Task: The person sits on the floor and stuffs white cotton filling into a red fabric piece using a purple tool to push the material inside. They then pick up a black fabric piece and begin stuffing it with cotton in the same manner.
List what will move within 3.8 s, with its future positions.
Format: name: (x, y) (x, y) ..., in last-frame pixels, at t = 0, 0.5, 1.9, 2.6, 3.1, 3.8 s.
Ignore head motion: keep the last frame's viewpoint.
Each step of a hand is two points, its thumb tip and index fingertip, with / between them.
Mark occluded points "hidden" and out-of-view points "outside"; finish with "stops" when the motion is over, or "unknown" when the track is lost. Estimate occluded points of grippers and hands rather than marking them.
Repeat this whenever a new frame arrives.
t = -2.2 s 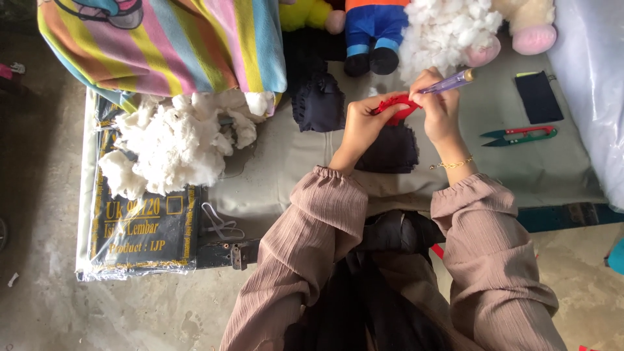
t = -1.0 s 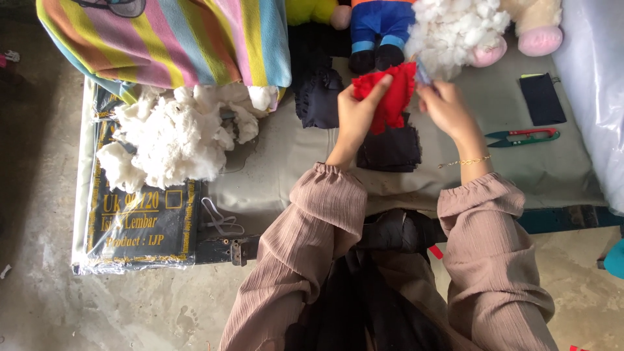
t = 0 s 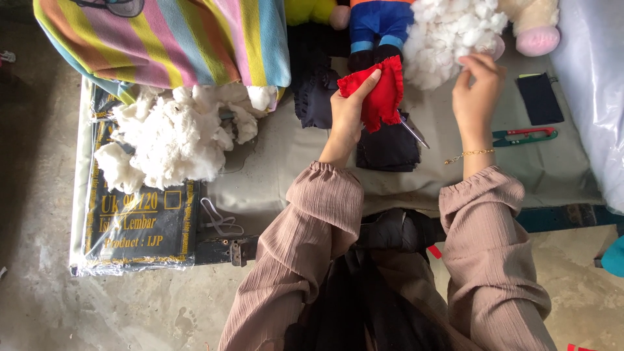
red fabric piece: (376, 93) (376, 95) (399, 107) (404, 115) (409, 113) (412, 118)
small tuft of white cotton: hidden (486, 53) hidden (486, 68) (433, 89) (424, 95)
left hand: (372, 76)/(372, 79) (371, 77)/(372, 81) (403, 101)/(408, 90) (395, 114)/(397, 101) (401, 114)/(407, 93) (403, 104)/(412, 103)
right hand: (466, 73)/(457, 60) (496, 57)/(503, 42) (443, 77)/(434, 65) (482, 75)/(474, 57) (432, 93)/(433, 80) (422, 93)/(421, 87)

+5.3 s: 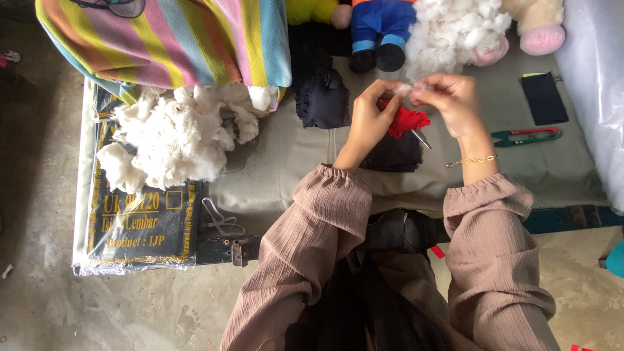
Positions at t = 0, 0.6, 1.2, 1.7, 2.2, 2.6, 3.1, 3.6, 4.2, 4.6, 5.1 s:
small tuft of white cotton: (413, 90) (447, 89) (444, 95) (441, 100) (447, 100) (444, 98) (436, 93) (427, 87) hidden hidden hidden
left hand: (406, 93)/(405, 89) (402, 100)/(409, 88) (420, 113)/(406, 91) (409, 97)/(399, 100) (404, 102)/(407, 86) (407, 103)/(412, 97) (411, 105)/(416, 100) (406, 104)/(412, 99) (404, 101)/(407, 93) (404, 101)/(408, 89) (409, 106)/(405, 97)
right hand: (414, 92)/(417, 83) (449, 74)/(431, 76) (493, 70)/(495, 61) (409, 108)/(409, 97) (415, 108)/(415, 101) (413, 106)/(417, 102) (424, 93)/(421, 94) (419, 93)/(426, 74) (401, 125)/(408, 99) (406, 118)/(409, 105) (404, 121)/(405, 96)

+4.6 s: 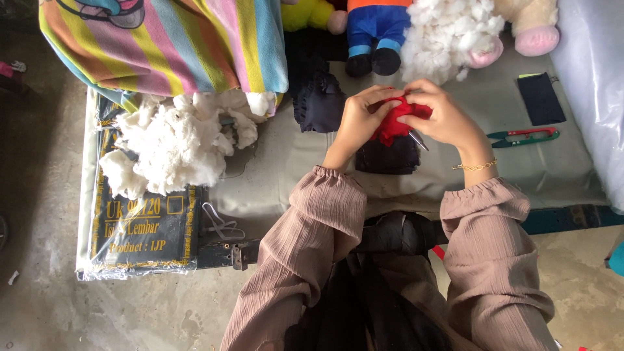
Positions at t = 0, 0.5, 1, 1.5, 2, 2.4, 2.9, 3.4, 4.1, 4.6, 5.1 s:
red fabric piece: (400, 119) (403, 115) (403, 113) (404, 114) (403, 109) (403, 109) (405, 119) (404, 117) (402, 110) (402, 109) (402, 99)
left hand: (399, 104)/(403, 92) (404, 109)/(400, 100) (405, 106)/(401, 100) (409, 107)/(402, 95) (400, 102)/(402, 88) (399, 103)/(400, 92) (407, 109)/(404, 105) (405, 104)/(401, 101) (403, 102)/(389, 66) (401, 101)/(388, 67) (393, 92)/(381, 62)
right hand: (402, 121)/(405, 108) (400, 124)/(401, 98) (396, 128)/(401, 94) (398, 123)/(399, 95) (398, 116)/(406, 94) (401, 117)/(404, 86) (404, 116)/(403, 105) (396, 129)/(400, 101) (395, 121)/(401, 92) (397, 118)/(398, 96) (408, 114)/(417, 61)

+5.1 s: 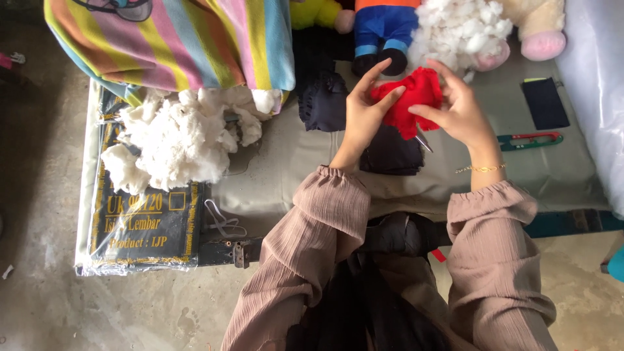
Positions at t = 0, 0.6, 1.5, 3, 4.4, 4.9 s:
red fabric piece: (409, 99) (422, 81) (332, 123) (321, 119) stops
black fabric piece: (393, 152) (393, 152) hidden (392, 138) (417, 83) (418, 81)
left hand: (400, 92)/(389, 61) (399, 98)/(397, 86) (404, 130)/(404, 125) (368, 97)/(378, 72) (417, 101)/(404, 87) (399, 105)/(404, 92)
right hand: (415, 115)/(426, 62) (428, 90)/(446, 54) (343, 122)/(351, 103) (405, 129)/(399, 122) (413, 96)/(413, 88) (421, 93)/(424, 66)

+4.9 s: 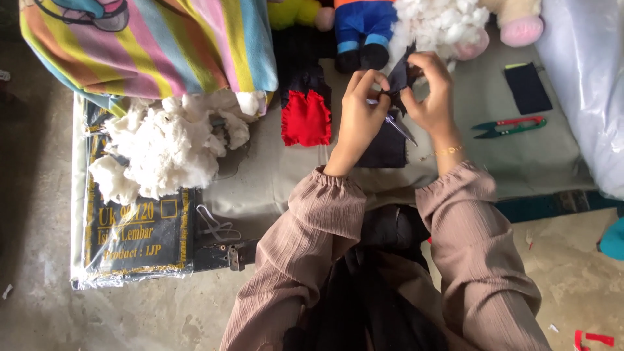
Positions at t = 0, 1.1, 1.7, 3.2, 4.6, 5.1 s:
black fabric piece: (399, 76) (384, 76) (401, 110) (410, 119) (408, 132) (408, 132)
wad of white cotton: hidden hidden (464, 28) (436, 78) (420, 77) (406, 90)
left hand: (383, 101)/(387, 88) (370, 98)/(368, 82) (382, 112)/(389, 100) (396, 125)/(403, 107) (375, 98)/(377, 63) (398, 103)/(402, 85)
right hand: (404, 88)/(405, 60) (407, 85)/(401, 73) (451, 46)/(451, 26) (443, 74)/(426, 59) (420, 74)/(413, 64) (405, 99)/(399, 82)

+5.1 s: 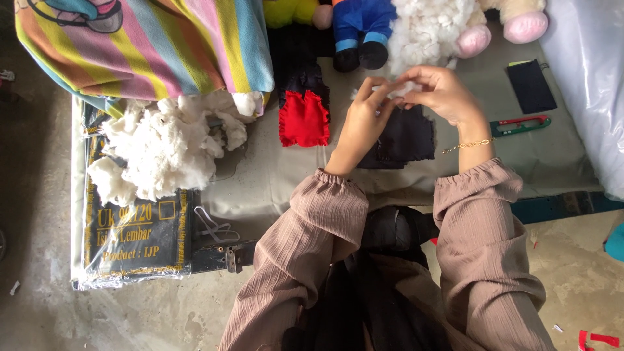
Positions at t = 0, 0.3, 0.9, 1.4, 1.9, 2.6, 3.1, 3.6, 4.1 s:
black fabric piece: (407, 133) (407, 133) (407, 133) (407, 133) (407, 133) (395, 93) (400, 77) (389, 72) (393, 66)
wad of white cotton: (405, 89) (403, 90) (428, 69) (443, 62) (449, 76) hidden hidden hidden hidden
left hand: (397, 103)/(401, 85) (400, 103)/(402, 81) (385, 105)/(388, 72) (390, 110)/(397, 88) (395, 119)/(379, 111) (386, 89)/(380, 86) (385, 99)/(389, 78) (387, 90)/(380, 64) (392, 94)/(383, 76)
right hand: (404, 99)/(398, 81) (407, 101)/(397, 82) (434, 61)/(427, 52) (452, 60)/(448, 46) (448, 65)/(440, 58) (420, 84)/(413, 73) (422, 74)/(420, 75) (403, 89)/(404, 91) (395, 82)/(406, 93)

